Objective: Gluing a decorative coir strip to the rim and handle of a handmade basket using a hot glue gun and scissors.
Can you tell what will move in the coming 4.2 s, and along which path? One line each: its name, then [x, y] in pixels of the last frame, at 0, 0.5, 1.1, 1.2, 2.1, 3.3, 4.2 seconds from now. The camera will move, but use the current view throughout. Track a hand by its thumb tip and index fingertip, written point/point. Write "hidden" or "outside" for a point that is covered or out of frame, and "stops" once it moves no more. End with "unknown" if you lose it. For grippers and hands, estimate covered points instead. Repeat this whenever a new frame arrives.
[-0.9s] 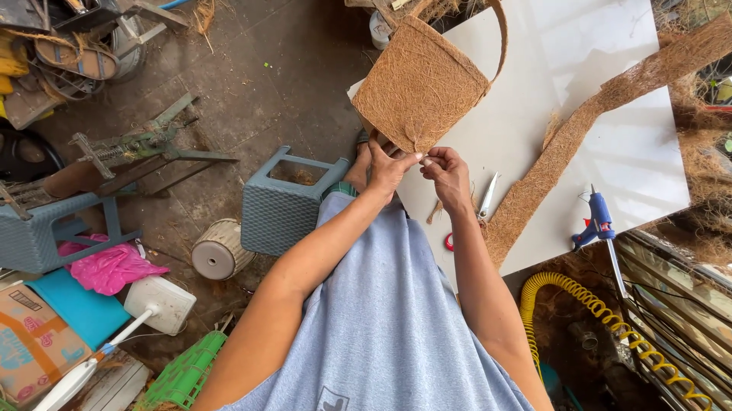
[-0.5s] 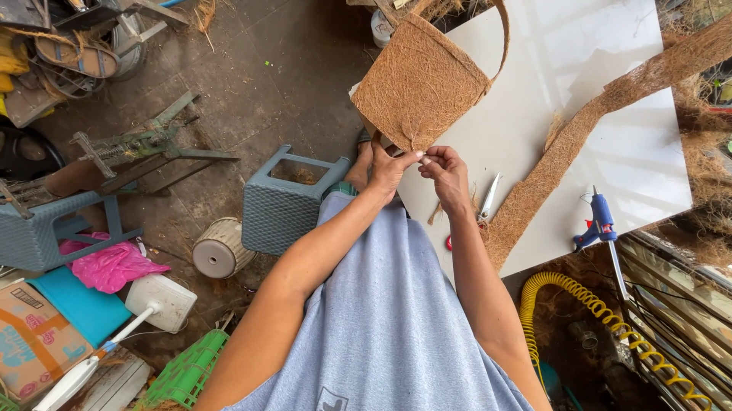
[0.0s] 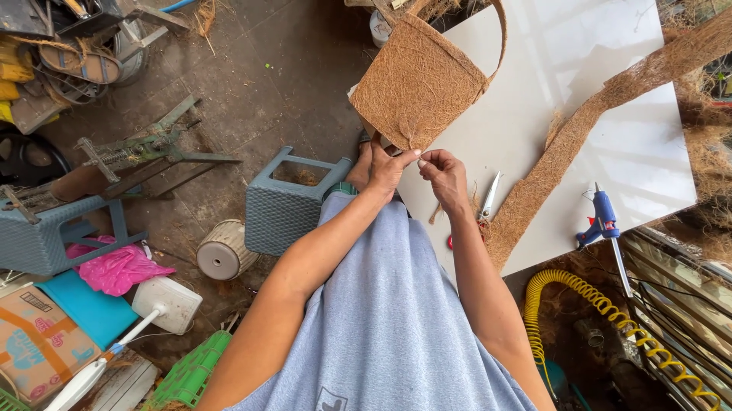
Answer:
brown coir basket with handle: [416, 83] [417, 83] [416, 83] [416, 83] [433, 90] [445, 92] [492, 155]
left hand: [415, 149]/[374, 127] [414, 149]/[375, 127] [417, 150]/[384, 130] [421, 149]/[388, 127] [425, 161]/[393, 134] [413, 115]/[382, 95] [461, 190]/[438, 178]
right hand: [419, 162]/[422, 158] [423, 161]/[424, 157] [416, 160]/[416, 161] [416, 160]/[415, 161] [438, 179]/[435, 171] [472, 207]/[476, 200] [507, 315]/[512, 308]

